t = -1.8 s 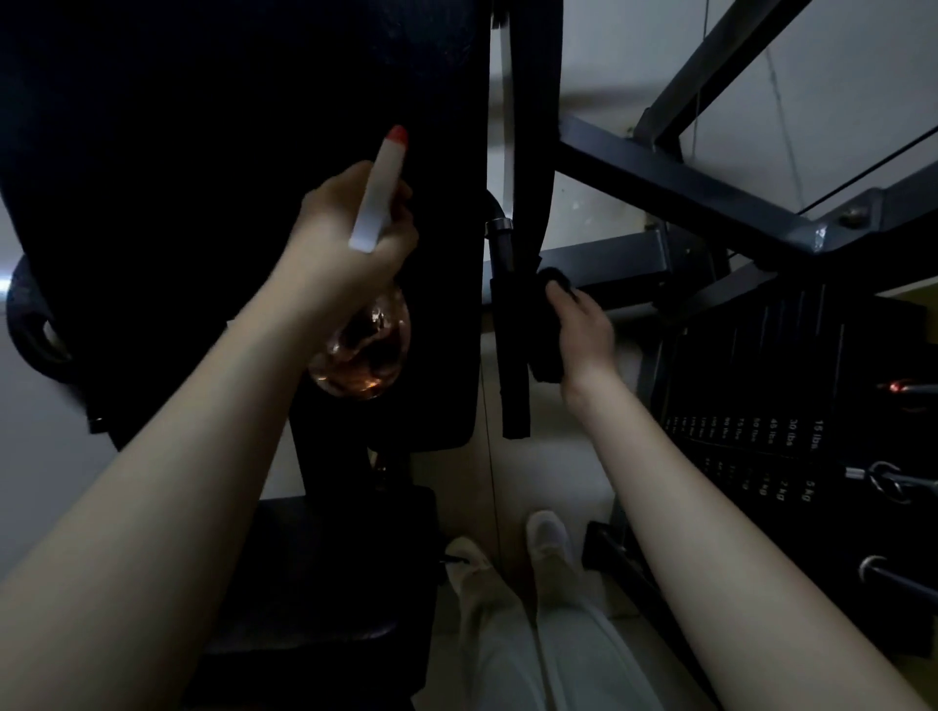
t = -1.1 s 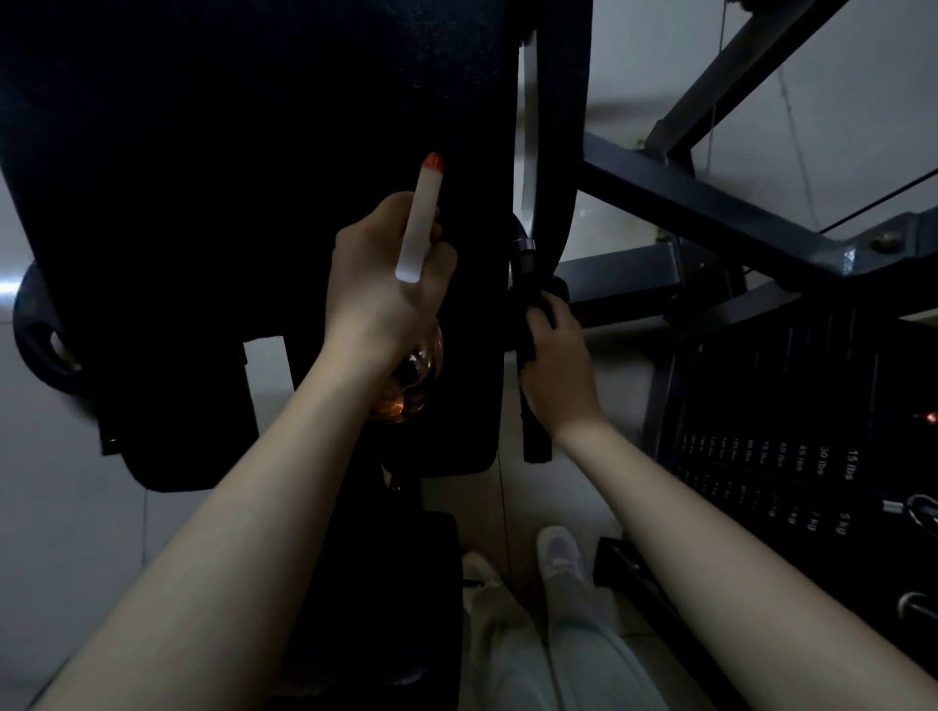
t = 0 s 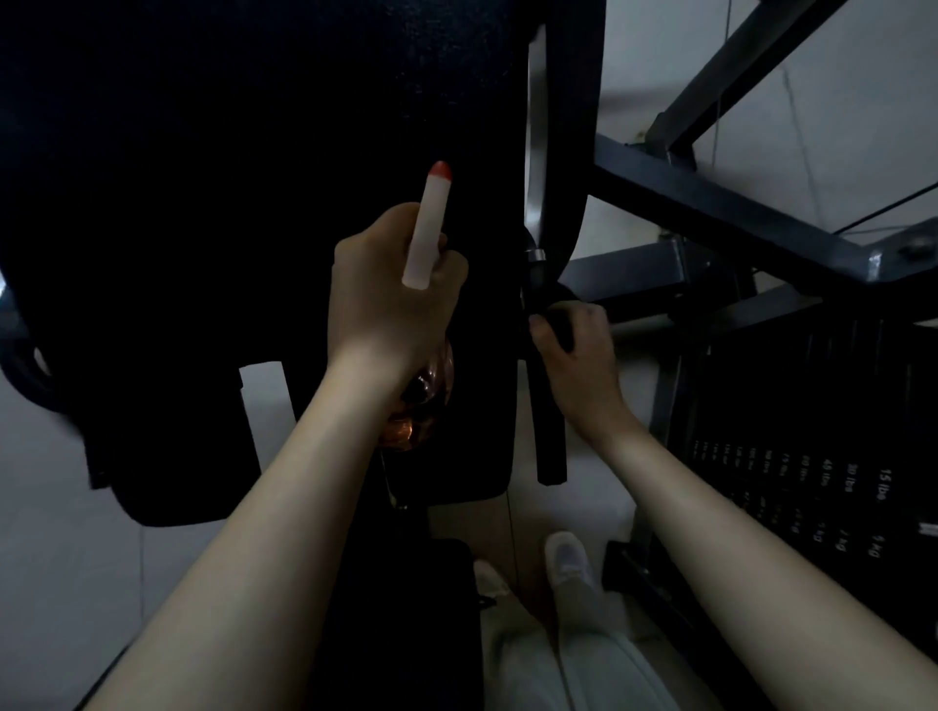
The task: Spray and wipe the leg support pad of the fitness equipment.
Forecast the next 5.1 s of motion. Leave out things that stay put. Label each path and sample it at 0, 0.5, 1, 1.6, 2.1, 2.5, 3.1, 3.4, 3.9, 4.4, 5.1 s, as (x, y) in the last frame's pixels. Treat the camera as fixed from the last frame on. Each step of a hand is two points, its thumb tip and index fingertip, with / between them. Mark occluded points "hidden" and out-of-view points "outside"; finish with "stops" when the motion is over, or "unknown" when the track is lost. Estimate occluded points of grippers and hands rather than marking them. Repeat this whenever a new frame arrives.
pink spray bottle with white and red nozzle: (419, 337) (417, 343) (425, 346) (428, 344) (434, 343) (433, 347) (428, 345) (432, 345) stops
black cleaning cloth: (551, 323) (554, 385) (551, 397) (545, 356) (565, 382) (561, 419) (556, 469) (555, 483) (555, 483) (548, 372) (539, 336)
left hand: (445, 240)/(450, 251) (445, 249)/(446, 253) (452, 251)/(450, 243) (455, 248)/(457, 245) (462, 248)/(468, 244) (462, 255)/(463, 243) (458, 251)/(461, 246) (458, 249)/(461, 246) (465, 258)/(467, 253) (461, 257)/(467, 255) (463, 258)/(464, 248)
right hand: (534, 321)/(540, 317) (535, 399)/(539, 363) (549, 389)/(550, 379) (525, 353)/(557, 316) (551, 375)/(585, 339) (551, 405)/(559, 382) (547, 416)/(533, 436) (558, 436)/(533, 451) (559, 468)/(538, 475) (536, 385)/(566, 335) (547, 377)/(524, 334)

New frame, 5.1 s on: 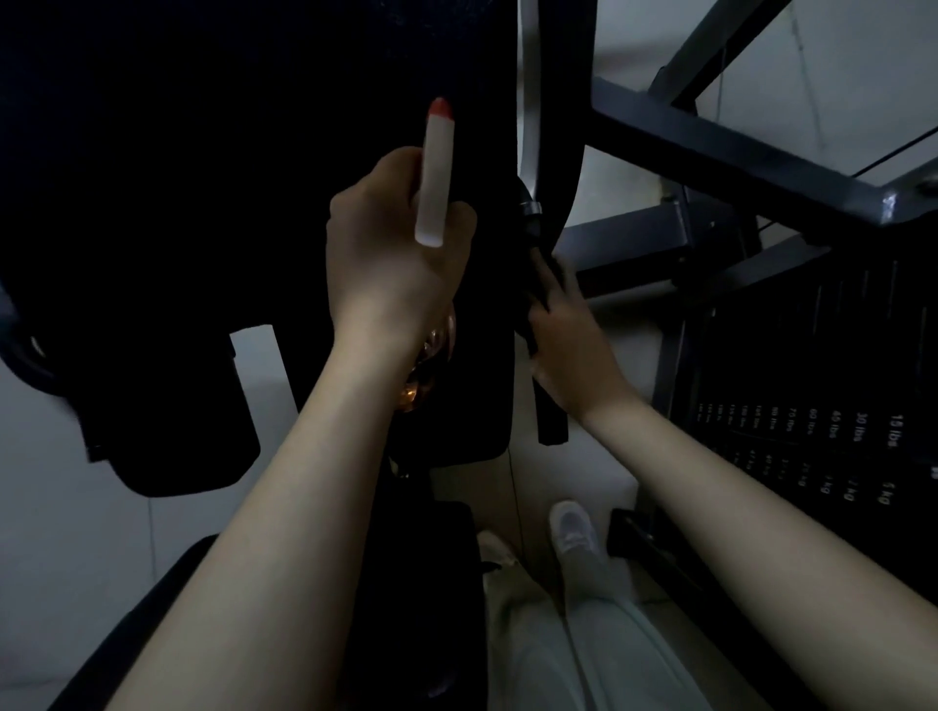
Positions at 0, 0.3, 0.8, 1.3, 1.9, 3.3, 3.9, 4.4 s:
pink spray bottle with white and red nozzle: (425, 298) (426, 296) (429, 300) (437, 300) (442, 297) (441, 303) (444, 304) (447, 309)
black cleaning cloth: (536, 293) (538, 315) (560, 384) (575, 359) (565, 315) (575, 416) (553, 448) (592, 436)
left hand: (450, 195)/(451, 185) (445, 196)/(448, 196) (451, 199)/(454, 197) (460, 200)/(457, 191) (461, 200)/(462, 194) (465, 202)/(467, 196) (469, 205)/(467, 200) (464, 210)/(459, 206)
right hand: (545, 335)/(521, 291) (547, 366)/(520, 324) (557, 414)/(542, 370) (571, 344)/(569, 331) (552, 310)/(553, 289) (563, 416)/(566, 371) (556, 404)/(548, 432) (597, 400)/(597, 386)

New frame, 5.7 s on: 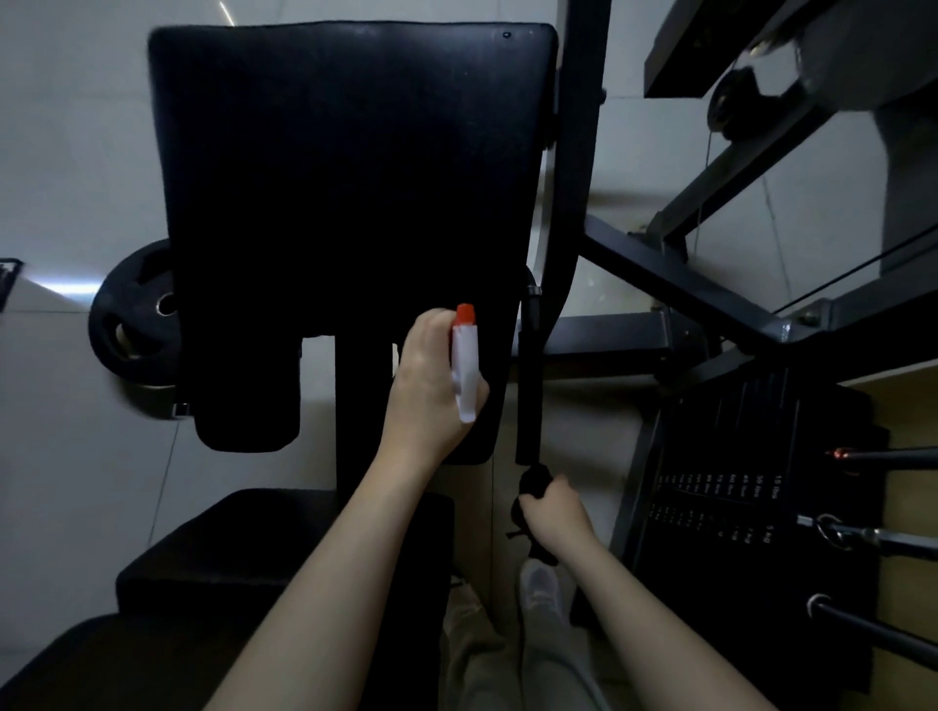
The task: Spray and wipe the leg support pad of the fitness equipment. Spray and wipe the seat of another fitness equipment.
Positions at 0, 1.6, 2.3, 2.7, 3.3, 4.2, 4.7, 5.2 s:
pink spray bottle with white and red nozzle: (454, 403) hidden hidden hidden hidden outside outside outside
black cleaning cloth: (533, 506) (393, 627) hidden hidden hidden outside outside outside
right hand: (529, 493)/(551, 478) (355, 542)/(341, 536) unknown

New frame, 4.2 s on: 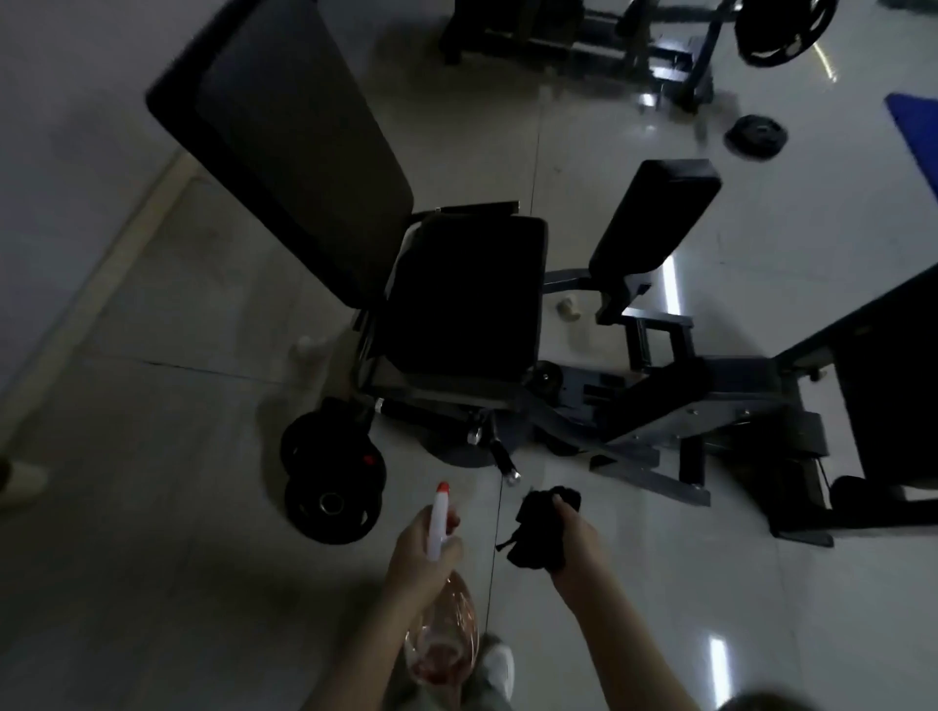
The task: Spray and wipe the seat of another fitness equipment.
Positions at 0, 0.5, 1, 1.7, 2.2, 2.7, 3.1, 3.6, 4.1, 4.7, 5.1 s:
pink spray bottle with white and red nozzle: (440, 604) (448, 512) (448, 508) (420, 491) (394, 476) (370, 480) (364, 483) (368, 495) (384, 504) (395, 510) (408, 506)
black cleaning cloth: (539, 531) (511, 459) (498, 438) (475, 423) (466, 420) (390, 407) (381, 403) (397, 411) (420, 419) (433, 424) (460, 433)
left hand: (459, 534)/(457, 518) (474, 470)/(470, 456) (464, 463)/(467, 461) (425, 445)/(430, 441) (395, 435)/(398, 436) (374, 438)/(374, 440) (372, 441)/(370, 445) (376, 453)/(378, 456) (394, 460)/(396, 451) (410, 465)/(414, 459) (423, 462)/(427, 463)
right hand: (550, 502)/(535, 515) (513, 444)/(511, 447) (496, 423)/(496, 423) (470, 421)/(479, 407) (463, 420)/(472, 403) (389, 421)/(390, 388) (381, 412)/(392, 387) (395, 419)/(404, 390) (419, 434)/(418, 396) (423, 430)/(437, 406) (446, 429)/(460, 414)

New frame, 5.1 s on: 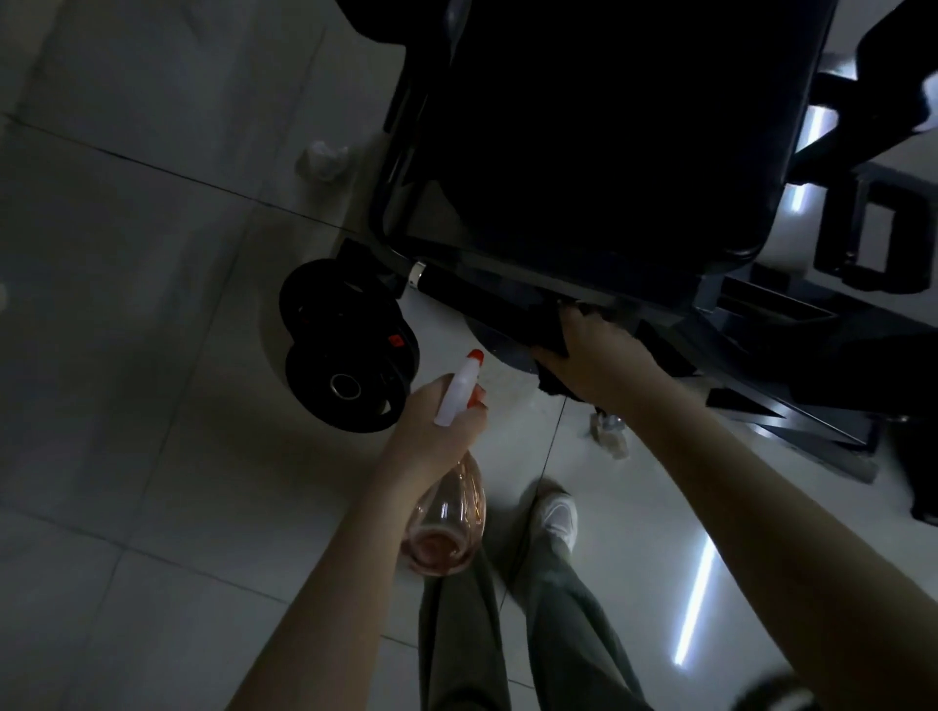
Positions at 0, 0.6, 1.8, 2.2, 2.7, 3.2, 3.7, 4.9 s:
pink spray bottle with white and red nozzle: (448, 479) (461, 492) (439, 486) (419, 479) (423, 471) (417, 465) (406, 455) (400, 450)
black cleaning cloth: (554, 352) (571, 387) (531, 349) (531, 337) (513, 331) (494, 323) (469, 308) (424, 286)
left hand: (486, 403)/(491, 404) (499, 414)/(507, 403) (473, 411)/(478, 412) (453, 400)/(458, 405) (456, 396)/(458, 397) (447, 397)/(446, 402) (429, 391)/(429, 386) (425, 386)/(431, 350)
right hand: (530, 342)/(557, 315) (582, 339)/(561, 350) (489, 329)/(515, 300) (530, 366)/(549, 293) (502, 348)/(515, 281) (475, 303)/(496, 287) (438, 281)/(471, 281) (423, 293)/(436, 256)

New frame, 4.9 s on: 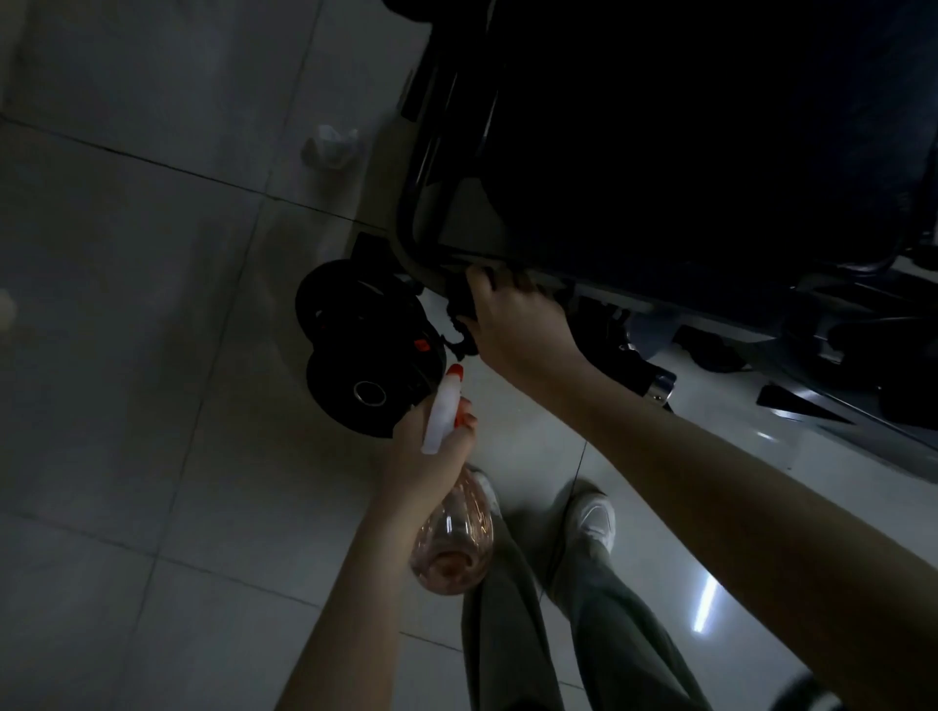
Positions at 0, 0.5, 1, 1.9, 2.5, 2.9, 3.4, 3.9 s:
pink spray bottle with white and red nozzle: (450, 495) (472, 506) (488, 534) (522, 547) (555, 554) (572, 536) (579, 448) (575, 452)
black cleaning cloth: (465, 305) (503, 339) (546, 357) (656, 407) (681, 432) (719, 442) (691, 438) (674, 423)
left hand: (474, 421)/(476, 377) (497, 421)/(505, 407) (518, 453)/(518, 410) (555, 465)/(557, 409) (586, 476)/(595, 424) (613, 481)/(611, 456) (624, 415)/(628, 380) (624, 419)/(645, 380)
right hand: (465, 313)/(477, 269) (501, 322)/(505, 274) (532, 347)/(545, 299) (625, 372)/(633, 364) (689, 375)/(683, 390) (711, 418)/(721, 430) (704, 405)/(684, 410) (688, 393)/(663, 400)

